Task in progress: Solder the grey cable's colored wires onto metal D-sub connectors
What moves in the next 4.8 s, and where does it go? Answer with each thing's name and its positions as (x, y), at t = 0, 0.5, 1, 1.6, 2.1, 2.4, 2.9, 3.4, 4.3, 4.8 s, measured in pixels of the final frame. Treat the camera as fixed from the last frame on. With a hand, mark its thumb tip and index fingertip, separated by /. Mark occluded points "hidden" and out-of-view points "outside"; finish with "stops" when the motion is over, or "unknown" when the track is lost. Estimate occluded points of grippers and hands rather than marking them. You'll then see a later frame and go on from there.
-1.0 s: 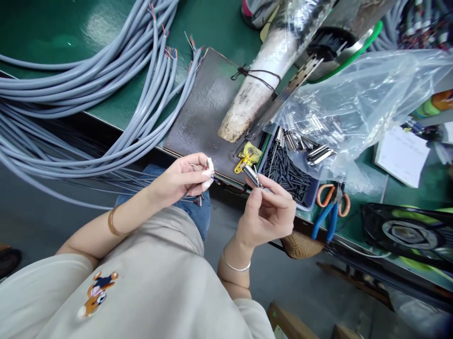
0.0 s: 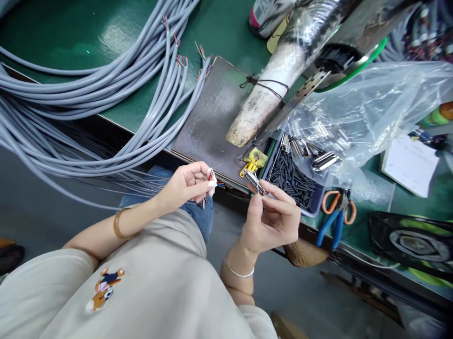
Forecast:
grey cable with colored wires: (210, 177) (192, 192) (193, 191) (221, 167) (225, 161) (226, 161) (225, 161) (226, 160) (224, 169) (219, 168)
metal D-sub connector: (255, 183) (255, 184) (251, 184) (240, 169) (244, 164) (245, 162) (243, 164) (243, 162) (237, 170) (238, 167)
thin solder wire: hidden hidden hidden (241, 179) (242, 171) (243, 170) (245, 172) (242, 168) (245, 172) (242, 172)
left hand: (224, 187)/(208, 182) (199, 195)/(192, 196) (201, 195)/(194, 192) (236, 173)/(219, 171) (235, 168)/(225, 167) (237, 166)/(229, 164) (238, 167)/(227, 166) (240, 163)/(226, 167) (245, 179)/(232, 172) (234, 172)/(225, 172)
right hand: (251, 196)/(259, 199) (251, 194)/(259, 197) (247, 195)/(256, 197) (237, 189)/(240, 192) (240, 183)/(242, 186) (240, 180)/(244, 184) (240, 182)/(244, 187) (239, 178)/(243, 182) (242, 180)/(246, 184) (238, 182)/(240, 184)

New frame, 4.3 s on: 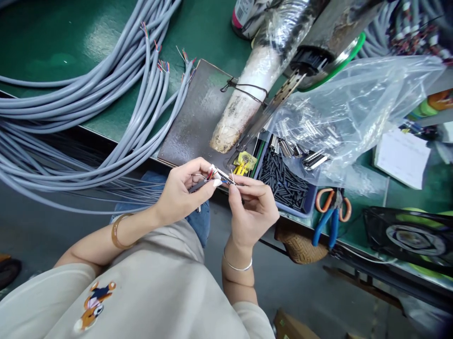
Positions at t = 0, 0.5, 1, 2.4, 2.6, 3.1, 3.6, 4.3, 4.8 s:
grey cable with colored wires: (208, 177) (205, 175) (204, 176) (205, 173) (205, 173) (205, 177) (206, 174) (204, 179) (200, 188)
metal D-sub connector: (224, 176) (225, 173) (226, 171) (229, 167) (230, 167) (228, 170) (227, 166) (227, 174) (216, 195)
thin solder wire: (232, 178) (228, 177) (229, 176) (227, 172) (228, 172) (229, 174) (227, 170) (249, 183) (274, 197)
left hand: (229, 187)/(217, 180) (220, 179)/(211, 179) (217, 176)/(213, 178) (219, 173)/(218, 175) (219, 173)/(218, 175) (218, 177)/(218, 179) (216, 172)/(218, 177) (217, 181)/(217, 182) (218, 196)/(206, 190)
right hand: (229, 185)/(233, 190) (226, 188)/(228, 190) (225, 186)/(229, 188) (225, 181)/(229, 182) (226, 180)/(229, 181) (225, 182)/(230, 185) (225, 178)/(228, 179) (226, 185)/(231, 190) (279, 231)/(278, 225)

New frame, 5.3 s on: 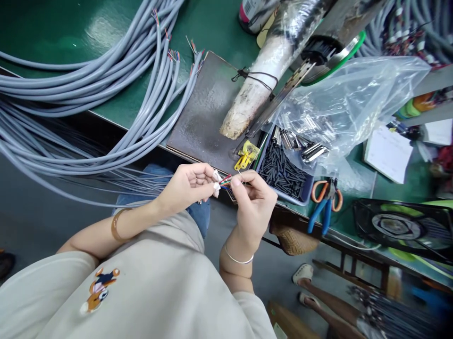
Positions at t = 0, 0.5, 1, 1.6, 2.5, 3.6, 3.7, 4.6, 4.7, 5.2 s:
grey cable with colored wires: (214, 183) (217, 177) (217, 177) (217, 176) (206, 186) (212, 183) (220, 187) (216, 182) (212, 189) (211, 174)
metal D-sub connector: (230, 191) (230, 187) (228, 185) (226, 182) (226, 181) (225, 186) (233, 199) (232, 186) (235, 186) (223, 168)
thin solder wire: (253, 160) hidden hidden hidden hidden hidden hidden hidden hidden (271, 167)
left hand: (222, 191)/(219, 184) (222, 185)/(217, 179) (222, 184)/(218, 178) (224, 184)/(219, 178) (214, 189)/(213, 188) (234, 192)/(223, 187) (241, 197)/(227, 189) (230, 191)/(224, 188) (229, 198)/(225, 198) (222, 180)/(213, 177)
right hand: (231, 177)/(229, 186) (236, 182)/(233, 171) (234, 182)/(230, 172) (230, 182)/(228, 178) (217, 194)/(219, 185) (228, 184)/(226, 199) (242, 183)/(238, 200) (235, 183)/(228, 175) (239, 180)/(231, 174) (273, 185)/(273, 171)

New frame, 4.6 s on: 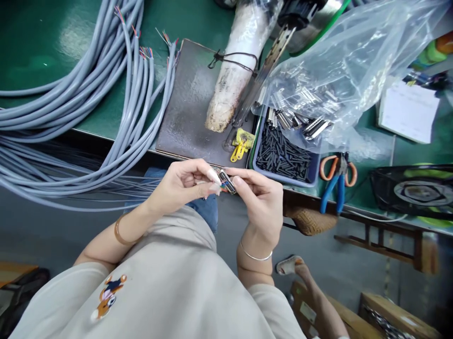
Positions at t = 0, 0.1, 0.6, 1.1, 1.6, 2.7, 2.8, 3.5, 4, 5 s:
grey cable with colored wires: (208, 182) (205, 189) (203, 173) (204, 164) (204, 160) (206, 156) (206, 158) (209, 160) (210, 151) (209, 149)
metal D-sub connector: (227, 182) (230, 181) (215, 165) (218, 161) (222, 151) (226, 149) (226, 149) (224, 155) (223, 147) (225, 145)
thin solder wire: hidden hidden (263, 157) (247, 140) (248, 132) (251, 128) (251, 128) (262, 146) (252, 129) (253, 127)
left hand: (223, 189)/(217, 186) (224, 195)/(220, 196) (216, 178)/(206, 175) (221, 170)/(206, 168) (218, 161)/(210, 163) (225, 159)/(216, 157) (227, 161)/(216, 158) (224, 169)/(212, 162) (224, 153)/(211, 153) (223, 151)/(212, 151)
right hand: (230, 178)/(222, 171) (233, 174)/(224, 170) (268, 176)/(266, 160) (226, 173)/(226, 174) (230, 165)/(231, 168) (230, 162)/(232, 166) (232, 162)/(234, 165) (255, 170)/(267, 165) (230, 161)/(233, 165) (230, 159)/(233, 164)

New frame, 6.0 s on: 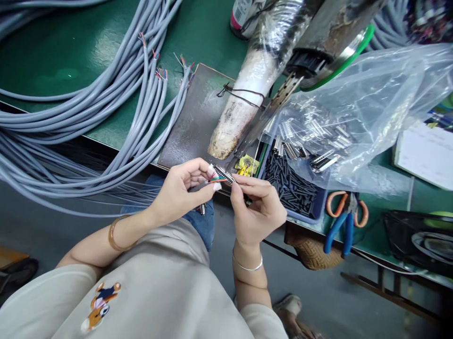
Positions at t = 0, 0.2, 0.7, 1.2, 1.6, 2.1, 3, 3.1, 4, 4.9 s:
grey cable with colored wires: (207, 181) (202, 188) (200, 188) (204, 178) (205, 175) (207, 189) (198, 200) (198, 199) (192, 200) (205, 198)
metal D-sub connector: (224, 175) (221, 179) (219, 177) (222, 169) (226, 169) (228, 192) (219, 191) (219, 188) (212, 197) (223, 199)
thin solder wire: (256, 158) (252, 159) (251, 163) (250, 155) (246, 157) (249, 164) hidden hidden (263, 175) (258, 184)
left hand: (224, 190)/(214, 181) (222, 198)/(211, 178) (216, 191)/(214, 192) (211, 177)/(217, 180) (212, 176)/(216, 177) (228, 198)/(215, 191) (213, 202)/(213, 203) (213, 203)/(214, 202) (193, 207)/(193, 202) (219, 210)/(206, 200)
right hand: (231, 184)/(235, 190) (229, 186)/(233, 193) (226, 189)/(228, 193) (225, 181)/(227, 185) (223, 181)/(226, 184) (227, 199)/(232, 203) (224, 203)/(224, 199) (219, 202)/(217, 204) (251, 203)/(259, 206) (246, 207)/(251, 214)

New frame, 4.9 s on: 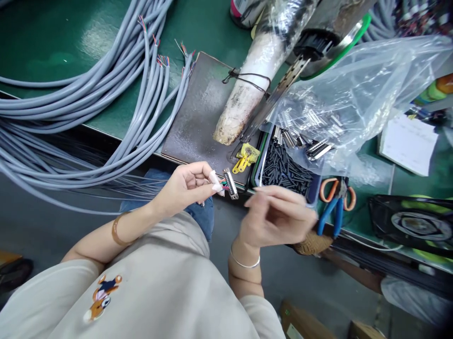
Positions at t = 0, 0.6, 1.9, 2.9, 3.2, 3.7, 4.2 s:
grey cable with colored wires: (212, 184) (210, 174) (215, 159) (211, 163) (211, 160) (210, 164) (206, 202)
metal D-sub connector: (230, 184) (224, 167) (232, 159) (228, 157) (231, 156) (227, 160) (229, 200)
thin solder wire: (263, 168) (256, 154) (255, 142) (256, 143) (255, 142) (254, 149) hidden
left hand: (227, 193)/(212, 186) (223, 181)/(213, 179) (229, 162)/(219, 162) (226, 164)/(220, 166) (228, 161)/(222, 162) (225, 169)/(218, 169) (222, 211)/(216, 211)
right hand: (252, 190)/(258, 195) (227, 182)/(229, 185) (230, 172)/(234, 179) (230, 173)/(233, 177) (231, 168)/(234, 172) (227, 175)/(230, 180) (246, 195)/(237, 195)

